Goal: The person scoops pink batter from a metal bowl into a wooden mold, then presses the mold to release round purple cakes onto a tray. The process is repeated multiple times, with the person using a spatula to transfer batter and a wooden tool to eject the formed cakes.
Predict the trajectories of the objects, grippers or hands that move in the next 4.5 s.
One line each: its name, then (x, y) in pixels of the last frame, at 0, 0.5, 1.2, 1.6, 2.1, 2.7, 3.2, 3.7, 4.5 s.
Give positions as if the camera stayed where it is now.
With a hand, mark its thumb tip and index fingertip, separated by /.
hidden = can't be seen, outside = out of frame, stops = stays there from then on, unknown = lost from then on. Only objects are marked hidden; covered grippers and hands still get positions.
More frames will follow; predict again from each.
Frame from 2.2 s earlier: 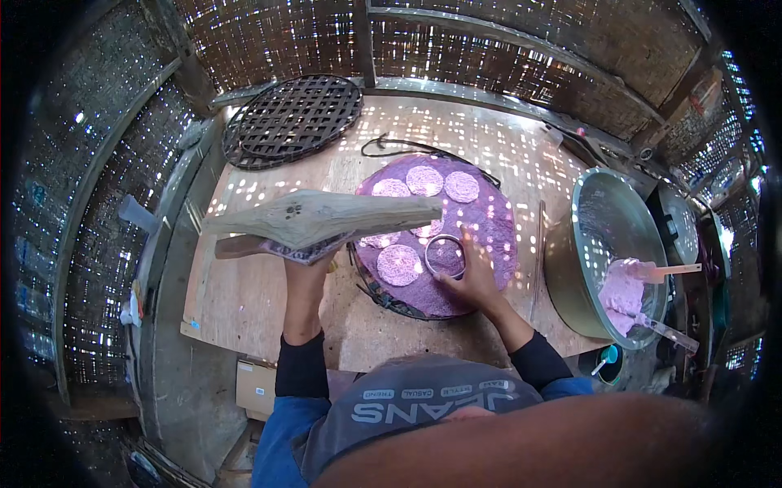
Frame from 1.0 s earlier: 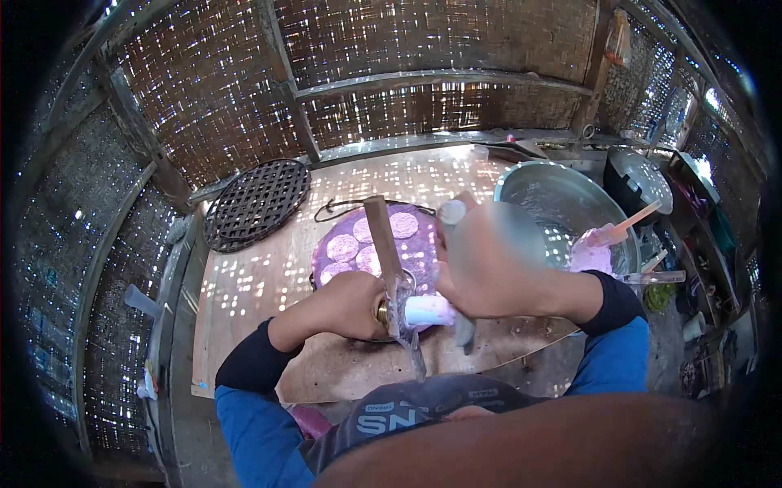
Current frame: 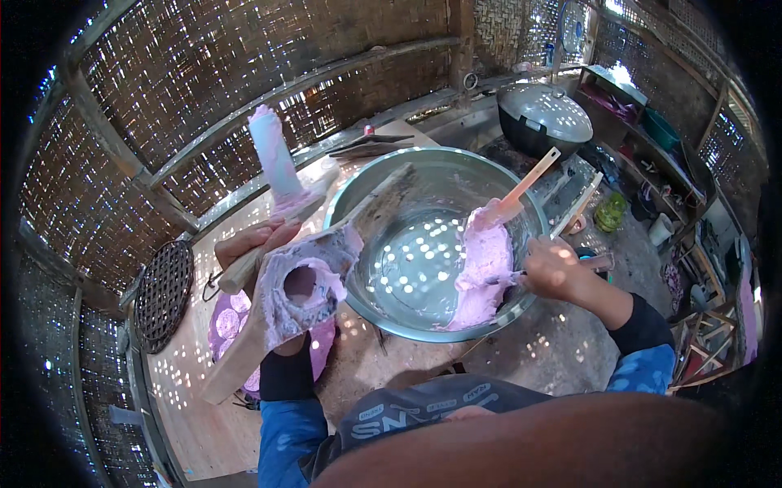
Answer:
wooden press mold with brass nozzle: (305, 285) (304, 287) (231, 302) (252, 298) (215, 297) (257, 288) (217, 274) (238, 274) (241, 308)
wooden plunger with crossbar handle: (291, 205) (253, 248) (188, 286) (206, 275) (180, 285) (196, 267) (184, 272) (201, 269) (200, 274)
narrow metal spatula with wooden handle: (519, 277) (414, 268) (313, 277) (286, 312) (290, 282) (297, 281) (277, 300) (286, 316) (360, 286)
left hand: (329, 251)/(291, 225) (294, 259)/(271, 262) (233, 293)/(226, 285) (262, 293)/(240, 288) (197, 287)/(214, 264) (251, 272)/(233, 274) (213, 269)/(213, 265) (232, 277)/(239, 271) (230, 287)/(217, 287)
right hand: (527, 279)/(539, 270) (451, 271)/(447, 260) (337, 284)/(343, 273) (293, 327)/(273, 305) (316, 298)/(318, 280) (314, 279)/(320, 265) (323, 310)/(314, 291) (321, 326)/(319, 309) (407, 277)/(413, 272)

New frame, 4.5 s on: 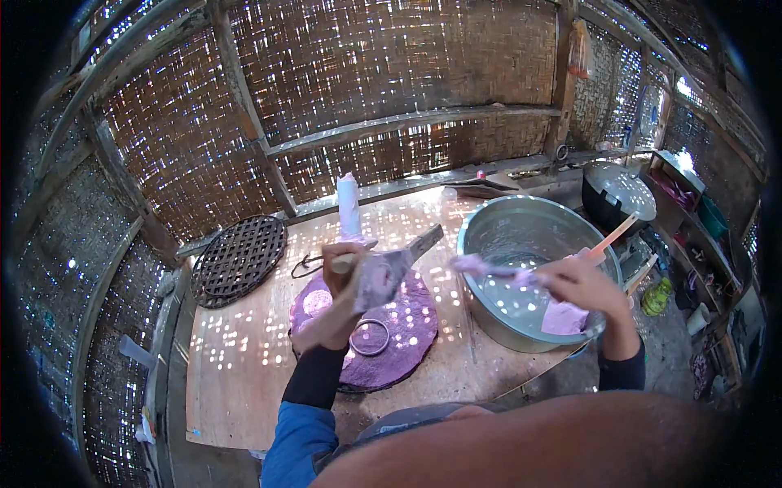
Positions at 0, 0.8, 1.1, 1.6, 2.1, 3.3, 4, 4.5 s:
wooden press mold with brass nozzle: (380, 278) (298, 286) (331, 345) (376, 379) (362, 312) (376, 325) (360, 320) (366, 321)
wooden plunger with crossbar handle: (351, 234) (452, 325) (413, 314) (388, 357) (389, 286) (385, 304) (367, 304) (374, 304)
narrow metal spatula with wooden handle: (516, 276) (608, 306) stops
left hand: (377, 256)/(365, 252) (315, 289)/(319, 283) (355, 345)/(340, 333) (395, 392)/(396, 370) (296, 255)/(313, 223) (317, 274)/(326, 275) (302, 264)/(310, 264) (313, 266)/(323, 264)
right hand: (545, 278)/(541, 280) (477, 297)/(434, 309) (403, 322)/(418, 265) (386, 401)/(385, 336) (429, 305)/(419, 324) (410, 304)/(412, 330) (388, 308)/(419, 337) (395, 308)/(423, 335)

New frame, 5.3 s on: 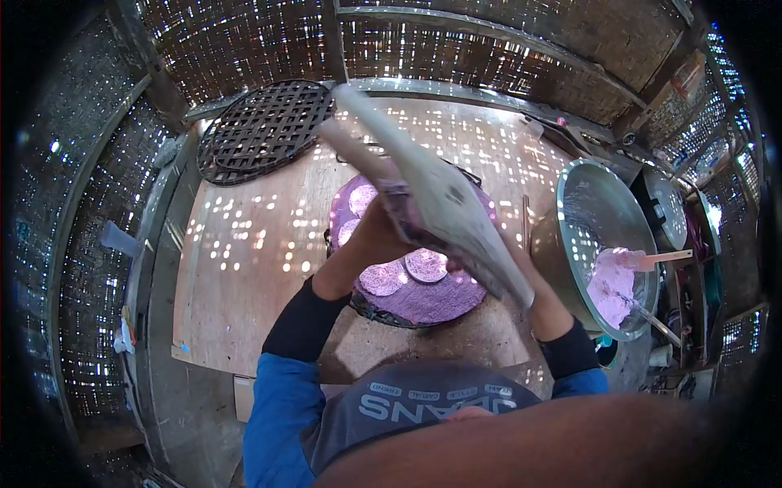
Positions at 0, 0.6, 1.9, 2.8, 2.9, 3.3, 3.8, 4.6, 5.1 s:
wooden press mold with brass nozzle: (412, 220) (297, 243) (303, 241) (299, 249) (301, 249) (337, 278) (434, 297) (420, 294) (435, 288)
wooden plunger with crossbar handle: (448, 203) (297, 210) (307, 206) (299, 215) (300, 214) (361, 249) (461, 276) (438, 274) (452, 269)
round ring mold: (426, 262) (426, 262) (427, 260) (425, 305) stops
left hand: (440, 239)/(437, 205) (331, 239)/(312, 225) (342, 241)/(318, 219) (334, 244)/(314, 226) (335, 244)/(315, 227) (380, 271)/(370, 246) (293, 205)/(358, 161) (331, 216)/(343, 234) (350, 222)/(358, 240)
right hand: (474, 249)/(454, 244) (438, 262)/(422, 226) (432, 287)/(442, 227) (424, 330)/(445, 271) (423, 330)/(445, 271) (469, 296)/(509, 227) (494, 302)/(477, 311) (461, 277)/(473, 308) (476, 270)/(500, 297)

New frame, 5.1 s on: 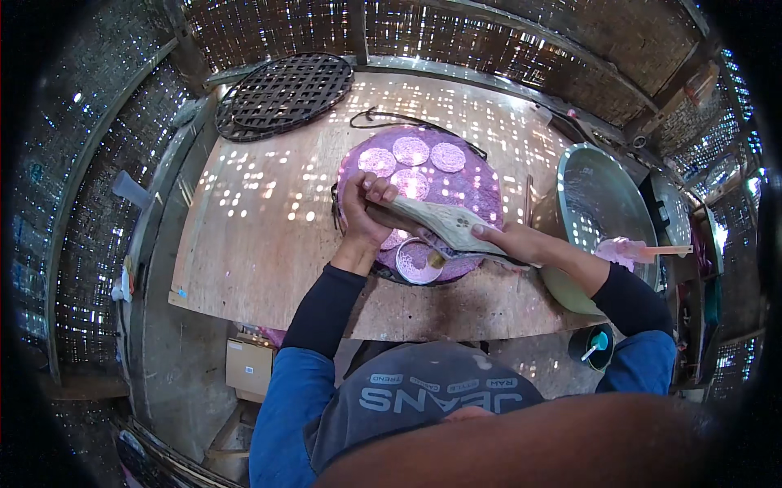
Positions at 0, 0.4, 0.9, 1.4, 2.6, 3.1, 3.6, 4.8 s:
wooden press mold with brass nozzle: (434, 243) (410, 240) (421, 232) (444, 216) (476, 229) (490, 267) (489, 262) (394, 200)
wooden plunger with crossbar handle: (452, 226) (422, 223) (444, 221) (469, 209) (685, 294) (655, 292) (650, 275) (466, 219)
left hand: (358, 170)/(364, 189) (329, 163)/(334, 185) (412, 223)/(418, 220) (406, 256)/(407, 224) (491, 257)/(490, 228) (505, 270)/(512, 255) (508, 258)/(518, 230) (421, 199)/(423, 182)
right hand: (476, 229)/(498, 265) (446, 233)/(481, 259) (469, 236)/(484, 263) (494, 231)/(489, 246) (724, 268)/(729, 262) (704, 279)/(709, 275) (703, 266)/(708, 266) (545, 241)/(548, 212)

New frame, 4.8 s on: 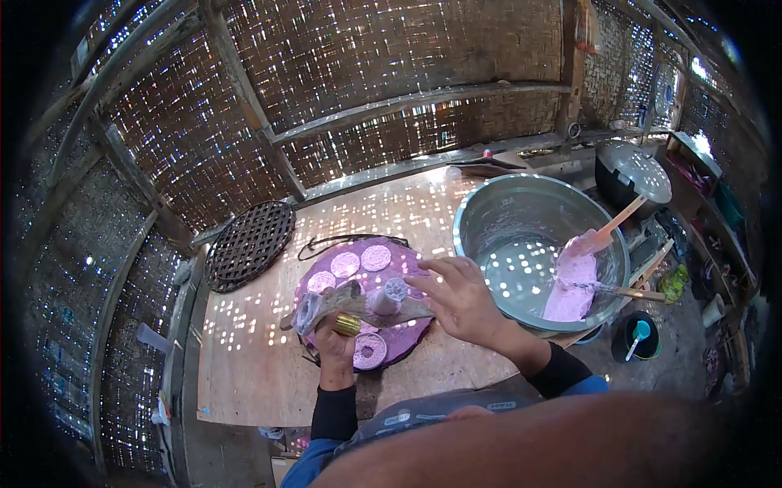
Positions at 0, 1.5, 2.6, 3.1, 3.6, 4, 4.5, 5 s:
wooden press mold with brass nozzle: (313, 314) (483, 248) (489, 242) (491, 241) (495, 238) (494, 234) (509, 242) (552, 246)
wooden plunger with crossbar handle: (376, 307) (501, 218) (505, 216) (513, 217) (522, 218) (465, 220) (488, 218) (509, 224)
narrow metal spatula with wooden handle: (618, 290) (608, 274) (602, 257) (604, 269) (601, 270) (600, 278) (603, 280) (612, 254)
left hand: (331, 306)/(332, 293) (506, 245)/(496, 222) (516, 242)/(503, 226) (513, 241)/(502, 226) (513, 240)/(507, 232) (511, 239)/(501, 226) (533, 251)/(520, 228) (556, 255)/(556, 230)
right hand: (435, 300)/(414, 278) (608, 284)/(605, 279) (583, 275)/(588, 277) (578, 282)/(580, 285) (575, 280)/(578, 281) (600, 287)/(600, 284) (622, 291)/(614, 301) (598, 262)/(596, 251)

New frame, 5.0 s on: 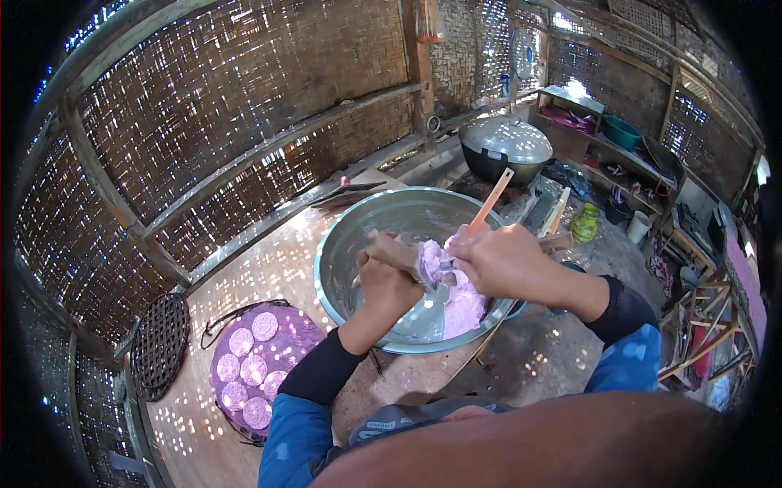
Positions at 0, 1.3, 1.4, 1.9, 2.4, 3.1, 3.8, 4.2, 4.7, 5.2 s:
wooden press mold with brass nozzle: (419, 264) (385, 241) (387, 240) (339, 230) (220, 302) (242, 417) (254, 396) (262, 407) (271, 407) (275, 405)
wooden plunger with crossbar handle: (365, 259) (345, 234) (346, 236) (338, 279) (326, 351) (266, 381) (267, 359) (262, 383) (273, 387) (275, 387)
narrow metal spatula with wooden handle: (483, 255) (460, 254) (456, 260) (469, 281) (505, 286) stops
left hand: (427, 271)/(418, 247) (401, 245)/(389, 228) (404, 246)/(392, 229) (361, 230)/(338, 217) (226, 322)/(238, 279) (268, 419)/(251, 402) (261, 424)/(234, 364) (173, 373)/(182, 368) (195, 380)/(202, 387) (199, 381)/(207, 386)
right hand: (472, 266)/(467, 254) (477, 289)/(471, 267) (477, 284)/(471, 262) (504, 298)/(490, 282) (390, 285)/(353, 325) (273, 410)/(260, 346) (295, 371)/(306, 395) (297, 357)/(315, 392) (296, 371)/(324, 395) (300, 373)/(334, 390)

